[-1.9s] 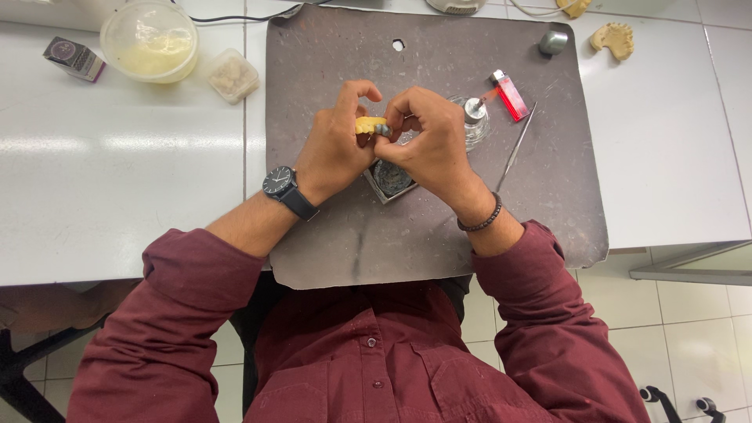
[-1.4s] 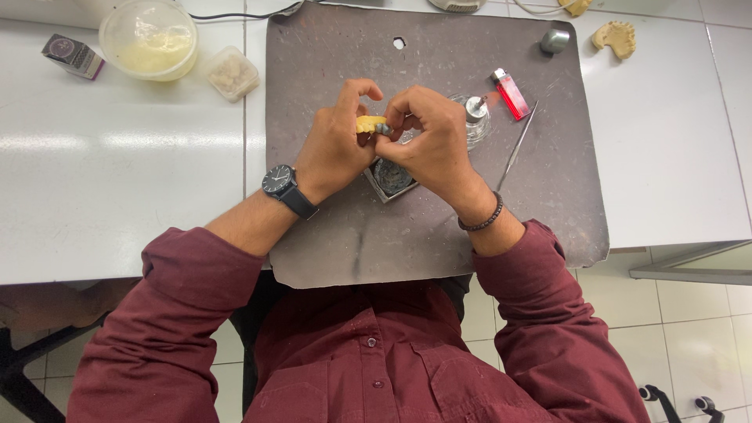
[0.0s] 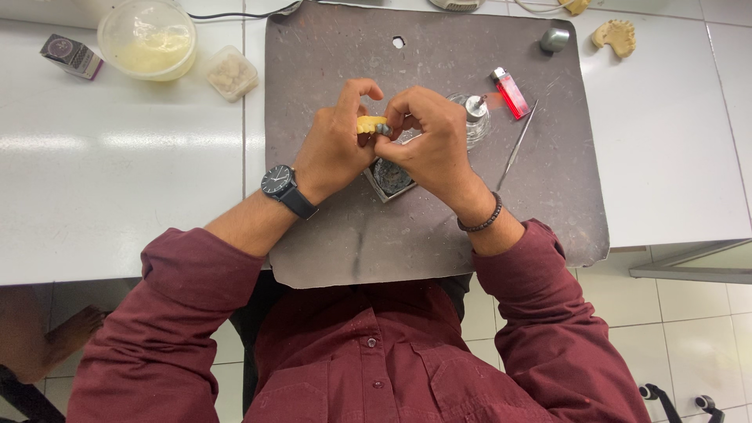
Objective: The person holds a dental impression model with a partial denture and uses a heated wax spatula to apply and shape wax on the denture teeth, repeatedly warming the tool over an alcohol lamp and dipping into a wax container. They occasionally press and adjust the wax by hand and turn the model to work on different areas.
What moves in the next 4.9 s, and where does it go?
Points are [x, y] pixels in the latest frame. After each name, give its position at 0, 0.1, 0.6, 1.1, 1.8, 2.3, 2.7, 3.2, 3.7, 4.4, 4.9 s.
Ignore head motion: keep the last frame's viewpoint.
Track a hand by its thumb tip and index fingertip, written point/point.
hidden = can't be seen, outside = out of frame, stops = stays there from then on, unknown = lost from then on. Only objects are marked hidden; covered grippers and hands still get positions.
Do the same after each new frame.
left hand: [383, 131]/[374, 94] [383, 130]/[376, 92] [368, 118]/[381, 81] [387, 131]/[384, 102] [384, 132]/[376, 113] stops
right hand: [381, 131]/[391, 119] [381, 132]/[393, 120] [387, 109]/[394, 95] [387, 124]/[398, 122] [379, 129]/[393, 124] [379, 127]/[391, 123] [378, 129]/[392, 122] [377, 128]/[391, 124] [378, 130]/[392, 126] [378, 131]/[399, 128] [377, 131]/[391, 127]

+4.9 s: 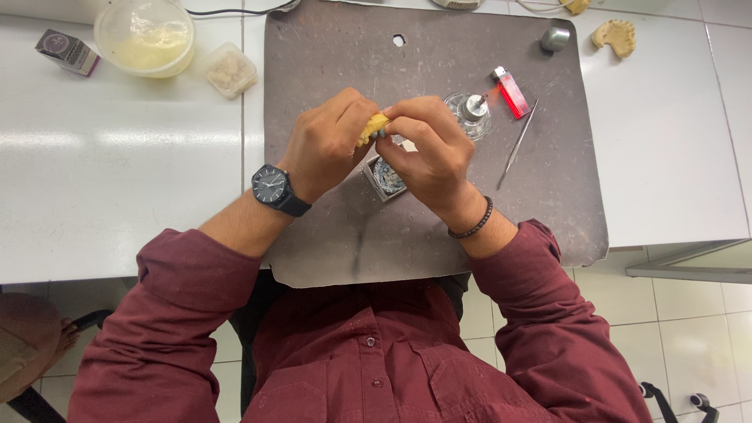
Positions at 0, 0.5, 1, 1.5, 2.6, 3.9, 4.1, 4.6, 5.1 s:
yellow dental model with blue-grey wax teeth: [372, 127] [374, 128] [373, 130] [374, 130] [371, 124] [373, 134] [370, 126] [376, 108] [385, 106]
left hand: [384, 126]/[377, 115] [382, 127]/[375, 115] [385, 127]/[377, 115] [383, 124]/[376, 113] [376, 128]/[369, 113] [390, 134]/[377, 117] [392, 131]/[384, 105] [382, 109]/[388, 88] [381, 104]/[373, 71]
right hand: [376, 129]/[391, 126] [377, 130]/[396, 127] [379, 130]/[394, 127] [377, 130]/[391, 128] [375, 130]/[387, 121] [376, 135]/[411, 142] [380, 125]/[415, 139] [393, 105]/[408, 87] [400, 110]/[388, 74]

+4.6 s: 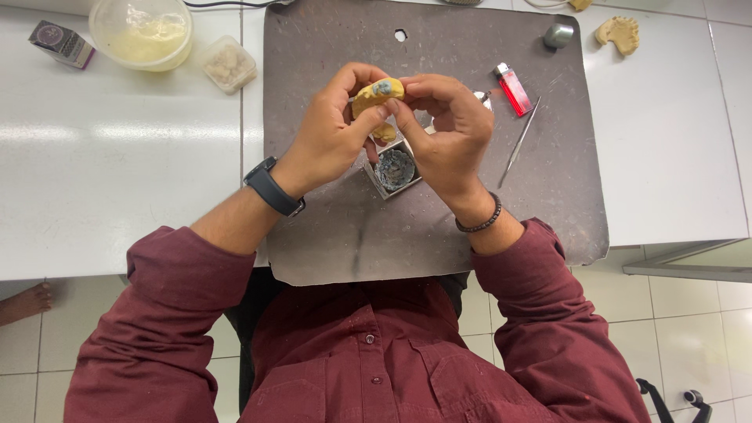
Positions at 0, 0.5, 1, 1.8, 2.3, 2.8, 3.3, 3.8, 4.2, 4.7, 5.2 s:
yellow dental model with blue-grey wax teeth: [377, 105] [387, 102] [396, 128] [393, 135] stops
left hand: [383, 105]/[390, 83] [383, 100]/[375, 66] [380, 118]/[382, 63] [382, 120]/[374, 64] [377, 114]/[372, 67] [378, 117]/[366, 63] [381, 115]/[367, 66] [381, 112]/[368, 89] [382, 113]/[369, 92] [373, 111]/[365, 72] [375, 113]/[373, 72]
right hand: [394, 101]/[410, 84] [401, 106]/[390, 70] [416, 96]/[394, 100] [404, 102]/[391, 111] [399, 100]/[369, 119] [402, 100]/[372, 119] [400, 100]/[370, 113] [402, 104]/[372, 108] [400, 105]/[371, 106] [418, 86]/[377, 121] [408, 89]/[370, 124]

